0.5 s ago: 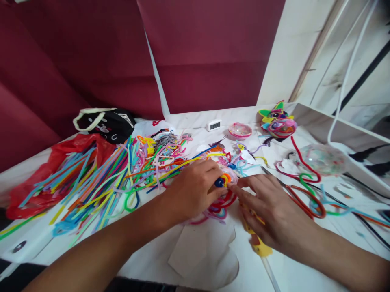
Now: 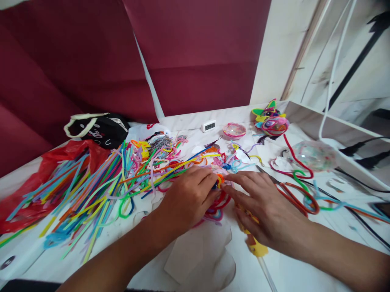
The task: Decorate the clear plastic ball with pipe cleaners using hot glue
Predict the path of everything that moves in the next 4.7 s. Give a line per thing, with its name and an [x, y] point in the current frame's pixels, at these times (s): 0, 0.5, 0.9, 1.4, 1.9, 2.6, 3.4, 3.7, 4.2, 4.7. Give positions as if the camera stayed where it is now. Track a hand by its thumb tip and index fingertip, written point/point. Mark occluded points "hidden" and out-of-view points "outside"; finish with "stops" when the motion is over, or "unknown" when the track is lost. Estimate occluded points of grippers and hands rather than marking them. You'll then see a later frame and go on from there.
yellow hot glue gun: [253, 237] [253, 237] [253, 237] [253, 237] [253, 237] [253, 237] [256, 228] [257, 224] [298, 192] [301, 187]
left hand: [220, 190]/[220, 180] [219, 189]/[221, 182] [218, 189]/[222, 182] [217, 191]/[224, 183] [217, 191]/[221, 186] [214, 195]/[220, 187] stops
right hand: [238, 206]/[223, 194] [240, 206]/[219, 193] [240, 205]/[221, 195] [240, 201]/[220, 191] [239, 202]/[222, 197] [276, 234]/[256, 215] [275, 230]/[254, 217] [276, 231]/[259, 218] [300, 206]/[290, 196] unknown

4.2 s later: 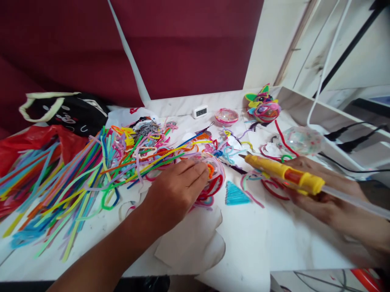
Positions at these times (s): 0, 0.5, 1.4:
yellow hot glue gun: [288, 175] [292, 170] [301, 159]

